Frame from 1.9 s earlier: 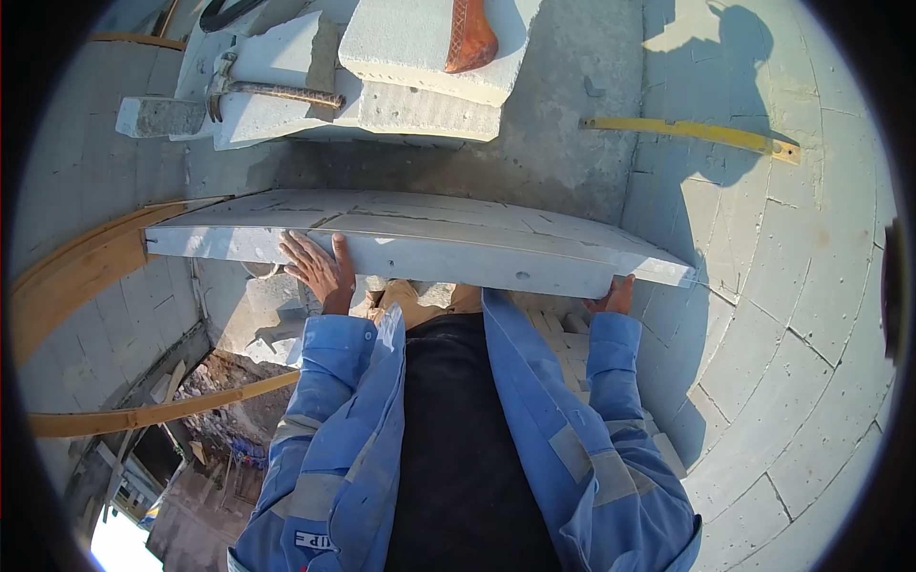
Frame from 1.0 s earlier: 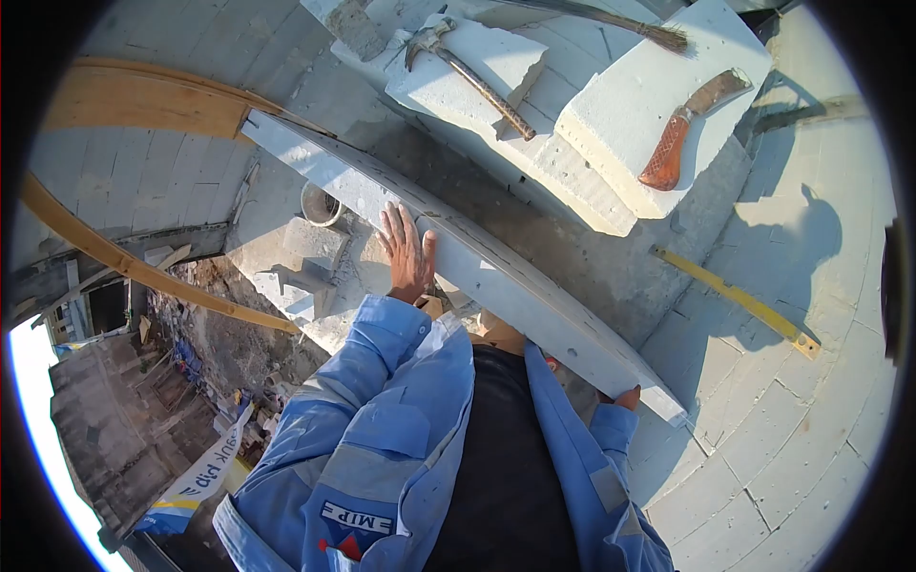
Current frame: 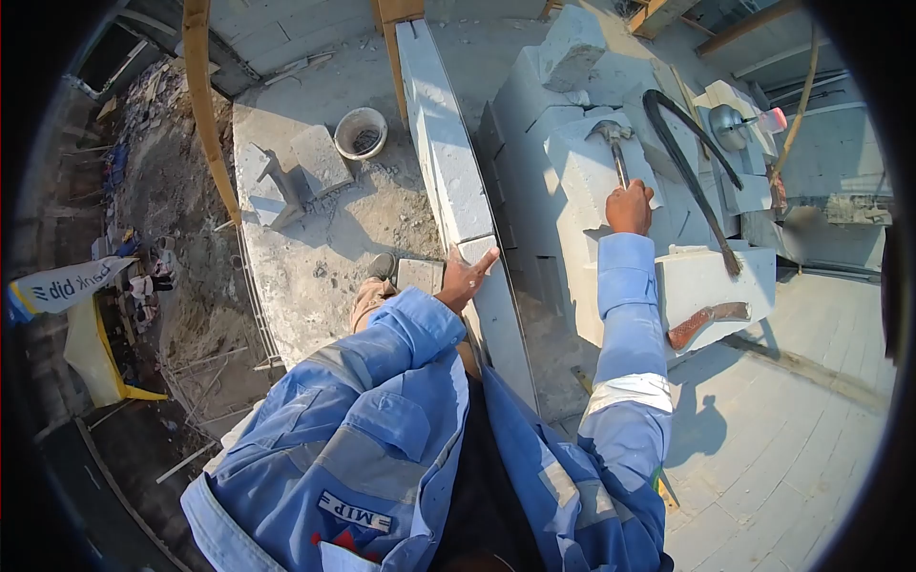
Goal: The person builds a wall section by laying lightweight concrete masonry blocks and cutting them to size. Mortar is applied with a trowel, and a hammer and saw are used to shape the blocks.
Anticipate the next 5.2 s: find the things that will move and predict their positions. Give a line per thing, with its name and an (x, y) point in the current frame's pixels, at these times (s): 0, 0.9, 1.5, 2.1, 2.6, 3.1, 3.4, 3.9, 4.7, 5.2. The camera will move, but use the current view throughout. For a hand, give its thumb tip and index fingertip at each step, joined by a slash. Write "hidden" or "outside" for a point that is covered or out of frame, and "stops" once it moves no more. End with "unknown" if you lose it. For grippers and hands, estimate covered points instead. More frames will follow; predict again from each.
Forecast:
claw hammer: (618, 160) (521, 279) (541, 308) (506, 279) (506, 279) (531, 408) (505, 376) (514, 438) (506, 471) (535, 514)
long lightweight concrete block: (498, 322) (500, 321) (501, 320) (499, 323) (496, 325) (508, 345) (506, 352) (527, 378) (526, 397) (527, 393)
left hand: (496, 253)/(471, 246) (508, 281)/(470, 245) (509, 281)/(477, 240) (508, 283)/(474, 239) (505, 280)/(478, 242) (504, 279)/(487, 256) (502, 278)/(486, 254) (513, 340)/(509, 291) (535, 419)/(554, 399) (535, 420)/(551, 402)
right hand: (615, 189)/(627, 189) (533, 304)/(531, 299) (534, 321)/(535, 313) (522, 300)/(525, 302) (517, 302)/(519, 316) (535, 416)/(528, 415) (509, 398)/(508, 408) (508, 452)/(508, 459) (500, 475)/(495, 480) (524, 509)/(510, 509)

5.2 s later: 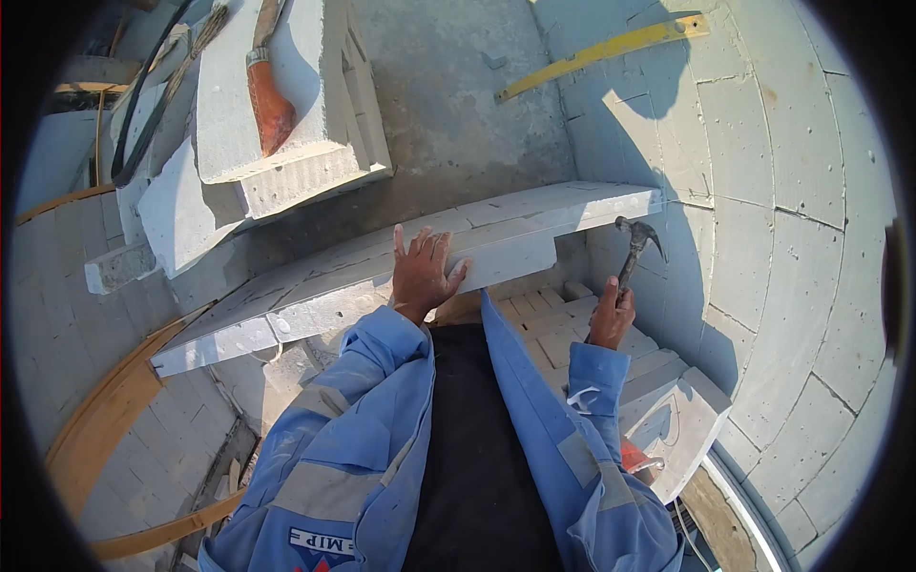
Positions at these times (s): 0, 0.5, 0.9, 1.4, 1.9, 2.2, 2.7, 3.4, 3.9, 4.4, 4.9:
claw hammer: (630, 262) (601, 458) (489, 325) (455, 316) (389, 336) (381, 347) (394, 337) (340, 322) (324, 324) (334, 317) (343, 316)
long lightweight concrete block: (422, 280) (420, 274) (415, 273) (400, 278) (379, 290) (377, 289) (352, 310) (389, 276) (368, 279) (365, 274) (376, 272)
left hand: (467, 263)/(447, 236) (424, 273)/(407, 241) (419, 270)/(405, 242) (396, 276)/(389, 252) (286, 288)/(268, 272) (286, 288)/(268, 273) (258, 327)/(233, 328) (287, 319)/(309, 320) (276, 325)/(299, 322) (282, 314)/(305, 313) (283, 312)/(307, 311)
right hand: (611, 280)/(609, 293) (565, 455)/(566, 406) (474, 353)/(472, 353) (457, 348)/(460, 354) (393, 374)/(410, 362) (376, 373)/(388, 365) (400, 365)/(416, 367) (358, 337)/(377, 326) (342, 346)/(370, 329) (350, 334)/(378, 320) (360, 336)/(388, 321)

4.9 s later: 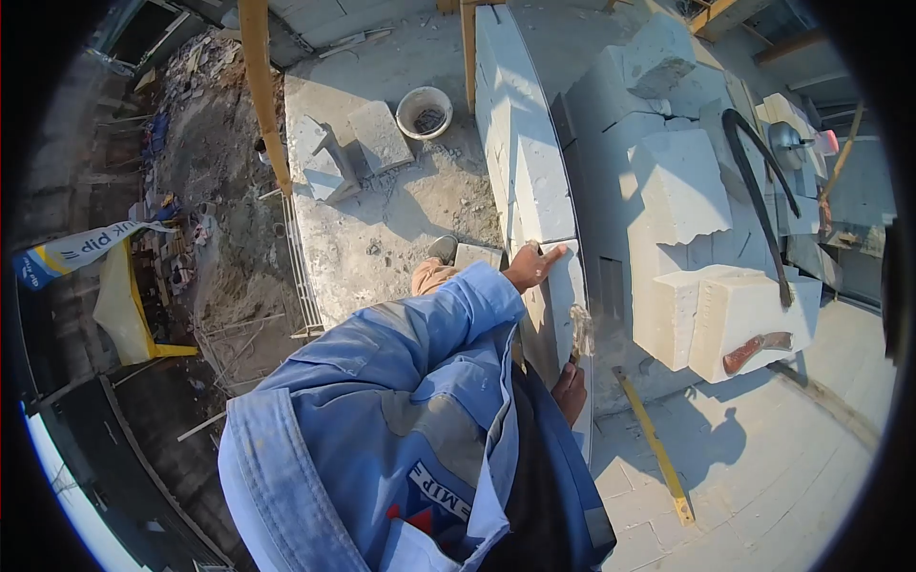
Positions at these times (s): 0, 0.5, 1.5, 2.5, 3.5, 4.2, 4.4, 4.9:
claw hammer: (578, 340) (562, 388) (546, 424) (555, 466) (542, 497) (568, 516) (545, 521) (566, 463)
long lightweight concrete block: (568, 336) (574, 359) (583, 385) (594, 429) (595, 417) (595, 404) (594, 403) (601, 394)
left hand: (564, 250)/(537, 253) (572, 289)/(559, 244) (605, 368)/(618, 354) (595, 421)/(608, 414) (575, 432)/(600, 417) (583, 430)/(601, 413) (585, 429)/(602, 412) (598, 400)/(617, 386)
right hand: (572, 365)/(566, 377) (555, 408)/(546, 418) (544, 441)/(536, 447) (546, 480)/(531, 480) (546, 491)/(540, 489) (559, 507)/(547, 502) (555, 500)/(546, 497) (545, 469)/(533, 469)

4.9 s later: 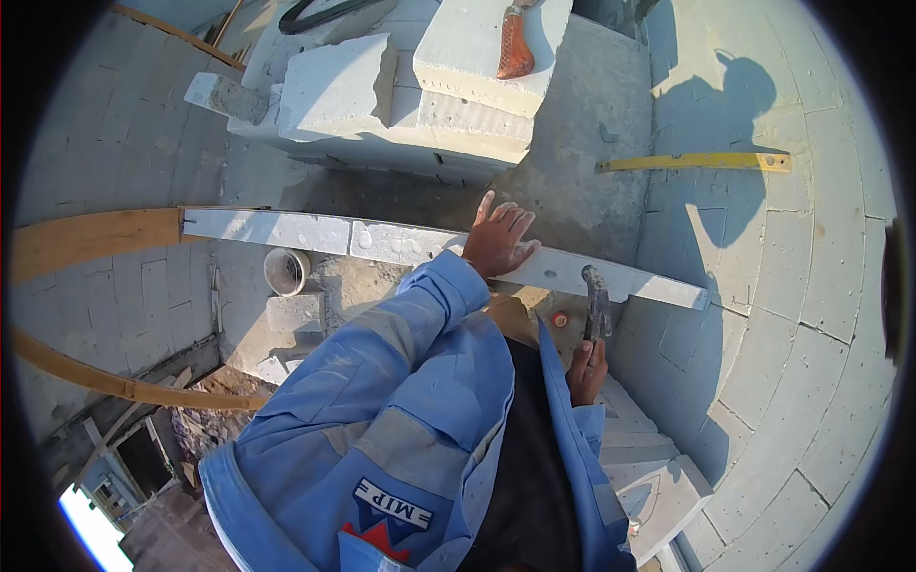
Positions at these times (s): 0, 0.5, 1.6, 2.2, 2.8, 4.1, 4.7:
claw hammer: (595, 312) (507, 276) (402, 273) (390, 259) (442, 300) (503, 289) (518, 287)
left hand: (534, 246)/(529, 216) (417, 211)/(406, 191) (363, 206)/(354, 187) (364, 206)/(355, 186) (356, 272)/(347, 241) (439, 293)/(439, 244) (440, 289)/(442, 242)
right hand: (583, 341)/(582, 350) (505, 311)/(511, 322) (394, 300)/(411, 304) (396, 287)/(413, 296) (438, 333)/(442, 345) (494, 320)/(495, 329) (521, 319)/(528, 329)

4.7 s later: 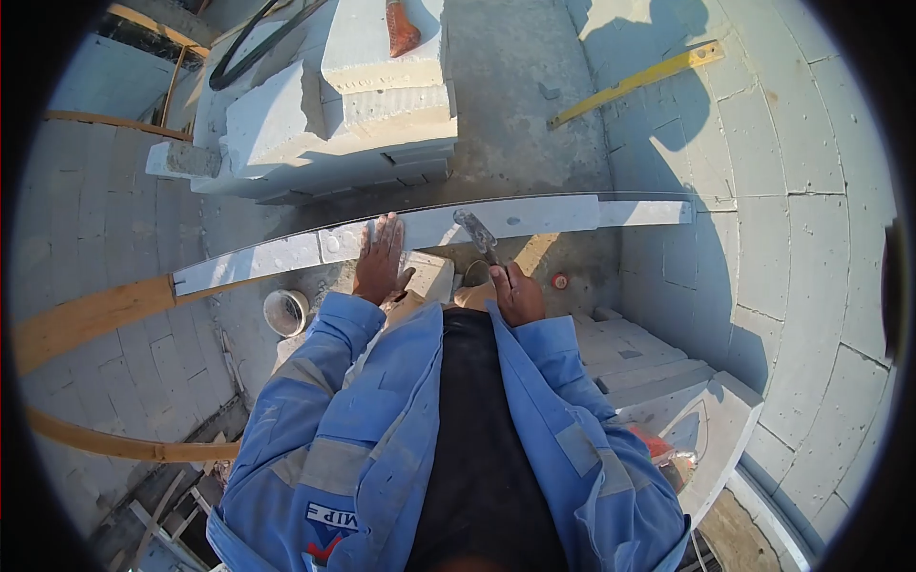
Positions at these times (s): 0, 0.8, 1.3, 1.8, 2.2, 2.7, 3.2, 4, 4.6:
claw hammer: (481, 240) (508, 243) (579, 243) (562, 238) (575, 237) (568, 235) (568, 315) (472, 348) (549, 298)
left hand: (414, 270)/(401, 224) (463, 192)/(452, 166) (466, 190)/(453, 170) (467, 189)/(453, 174) (470, 192)/(456, 181) (471, 190)/(458, 181) (402, 228)/(387, 197) (342, 274)/(321, 234) (351, 281)/(327, 238)
right hand: (493, 269)/(505, 279) (524, 267)/(536, 277) (576, 269)/(575, 285) (564, 261)/(572, 275) (577, 264)/(578, 279) (568, 261)/(564, 277) (553, 320)/(546, 337) (475, 348)/(466, 361) (551, 285)/(545, 298)

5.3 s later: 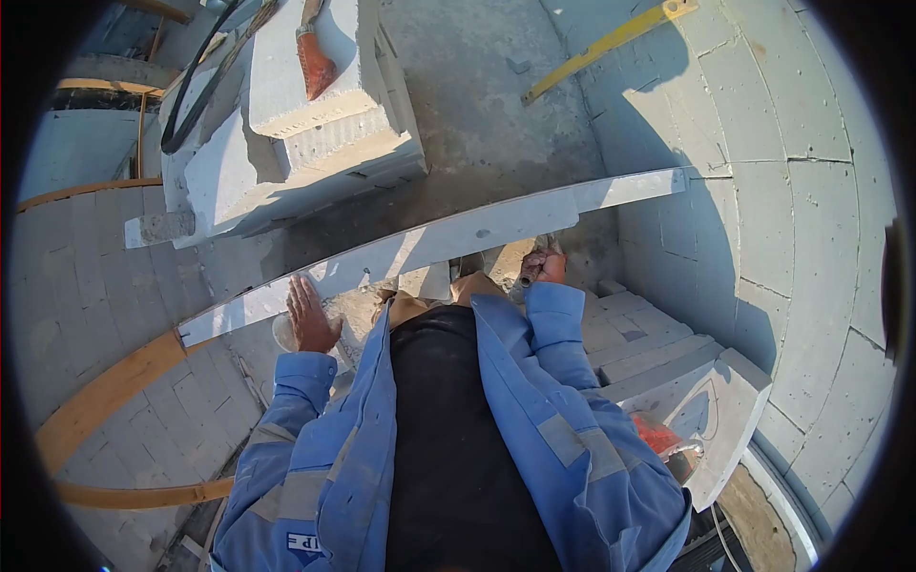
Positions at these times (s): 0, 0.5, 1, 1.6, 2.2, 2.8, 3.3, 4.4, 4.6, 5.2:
claw hammer: (541, 255) (556, 272) (644, 250) (593, 226) (639, 254) (539, 246) (485, 247) (422, 371) (494, 425) (572, 458)
long lightweight concrete block: (441, 240) (441, 240) (441, 240) (441, 240) (439, 246) (434, 242) (408, 248) (440, 241) stops
left hand: (339, 319)/(303, 279) (323, 305)/(301, 279) (340, 300)/(302, 279) (358, 292)/(305, 277) (467, 260)/(438, 195) (463, 259)/(432, 199) (341, 235)/(306, 224) (337, 272)/(319, 244) (341, 270)/(324, 241) (369, 348)/(352, 319)
right hand: (539, 245)/(546, 255) (557, 250)/(563, 257) (633, 241)/(636, 248) (583, 236)/(585, 236) (604, 275)/(601, 276) (532, 275)/(547, 279) (498, 281)/(511, 282) (418, 390)/(434, 395) (483, 440)/(494, 446) (564, 457)/(582, 460)

